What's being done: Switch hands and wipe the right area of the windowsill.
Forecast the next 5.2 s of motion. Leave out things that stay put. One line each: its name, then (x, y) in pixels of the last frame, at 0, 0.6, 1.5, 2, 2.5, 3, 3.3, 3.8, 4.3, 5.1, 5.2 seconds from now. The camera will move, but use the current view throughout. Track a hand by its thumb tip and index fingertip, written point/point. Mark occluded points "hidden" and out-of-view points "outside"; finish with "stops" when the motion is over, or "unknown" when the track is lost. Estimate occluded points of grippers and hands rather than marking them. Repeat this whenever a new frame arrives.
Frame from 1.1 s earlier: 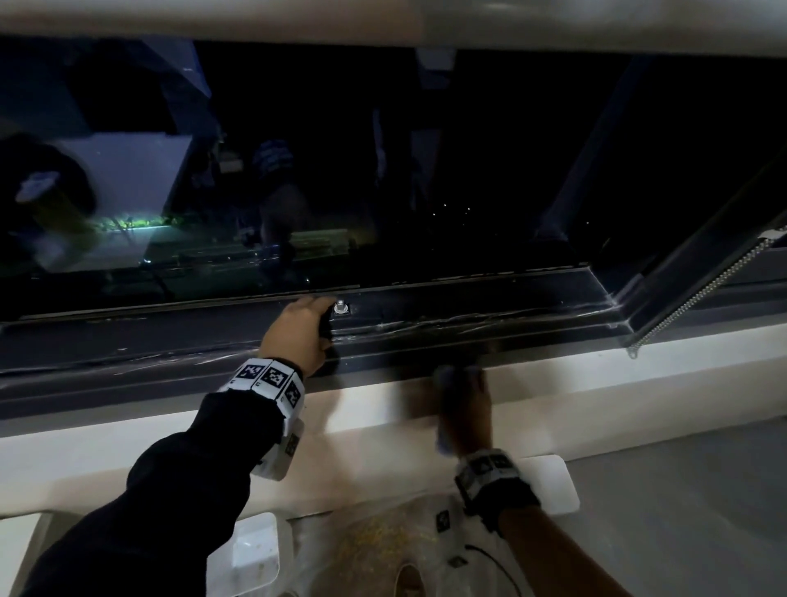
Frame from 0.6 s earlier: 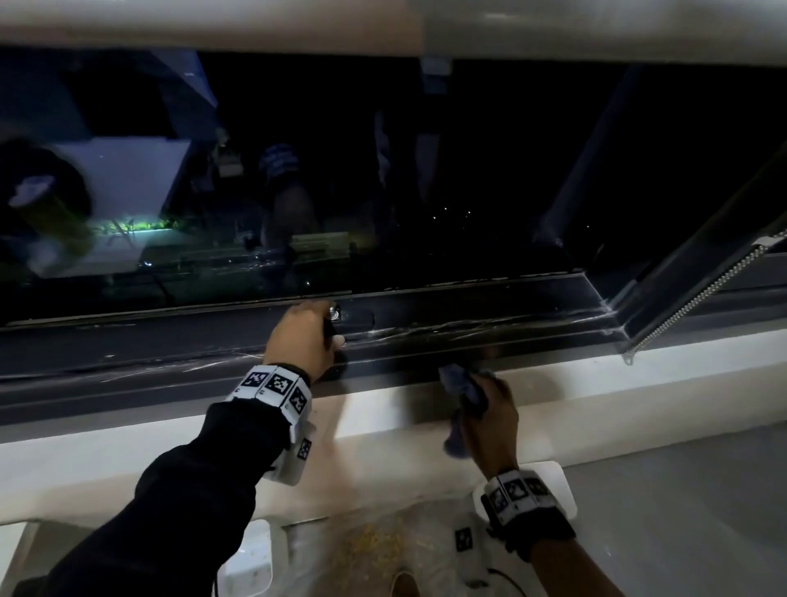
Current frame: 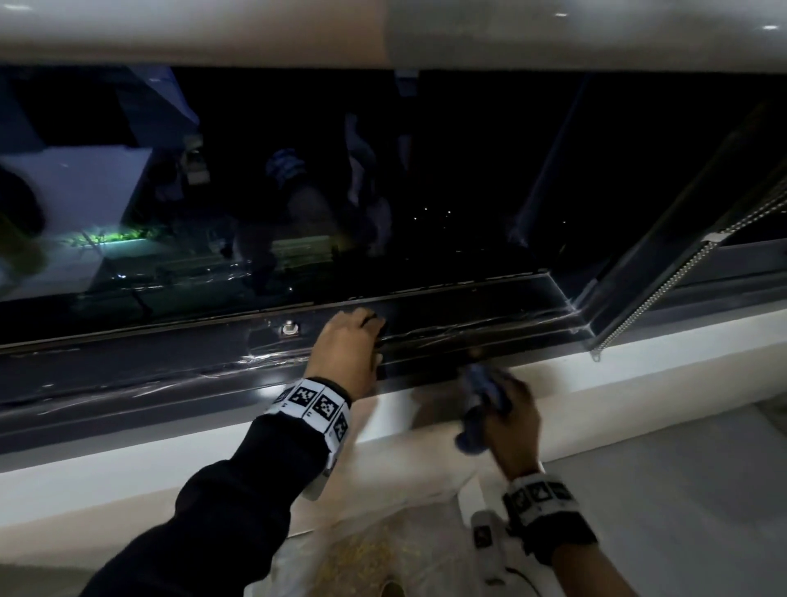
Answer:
blue rag: (481, 400) (476, 386) (302, 411) (277, 421) (266, 452) (302, 478) (296, 444) (310, 458) (321, 402) (431, 362) (402, 368)
left hand: (375, 355)/(380, 318) (335, 350)/(341, 316) (258, 361)/(274, 322) stops
right hand: (476, 405)/(473, 379) (475, 409)/(463, 389) (316, 429)/(293, 413) (289, 438)/(264, 422) (270, 463)/(256, 460) (301, 478)/(292, 473) (307, 455)/(285, 457) (322, 450)/(302, 460) (341, 403)/(316, 392) (434, 378)/(433, 363) (398, 380)/(392, 371)

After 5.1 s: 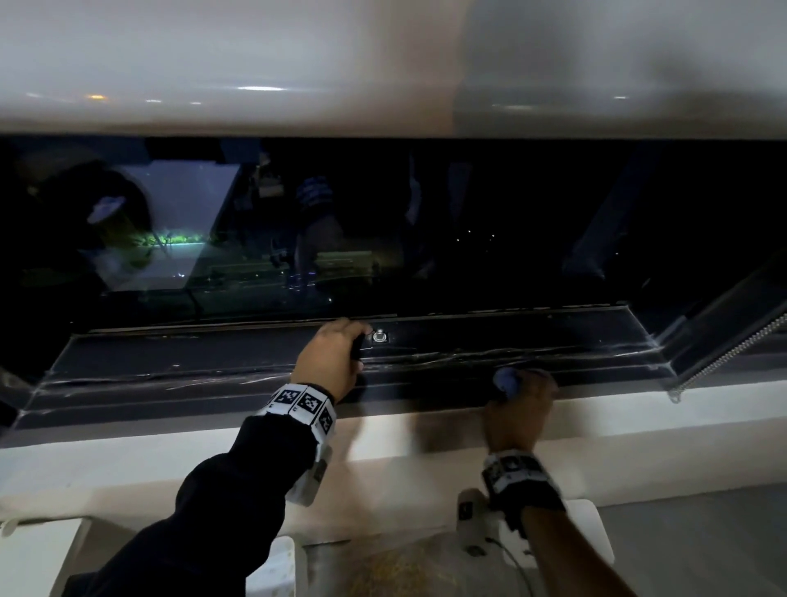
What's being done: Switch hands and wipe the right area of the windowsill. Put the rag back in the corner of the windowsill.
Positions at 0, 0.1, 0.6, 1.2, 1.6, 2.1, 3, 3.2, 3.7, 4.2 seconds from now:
blue rag: (508, 383) (480, 386) (494, 377) (557, 319) (522, 348) (426, 366) (420, 368) (376, 421) (120, 514) outside
left hand: (355, 364)/(369, 330) (354, 365)/(370, 330) (354, 365)/(369, 330) (353, 366)/(368, 332) (353, 366)/(367, 331) (350, 366)/(366, 330) (346, 369)/(366, 331) (331, 384)/(348, 356) (122, 493)/(144, 498) outside
right hand: (510, 399)/(508, 384) (476, 397)/(469, 388) (490, 392)/(497, 369) (544, 340)/(538, 331) (518, 342)/(510, 332) (437, 385)/(422, 363) (421, 399)/(415, 366) (388, 415)/(386, 397) (133, 498)/(119, 490) outside/(14, 579)

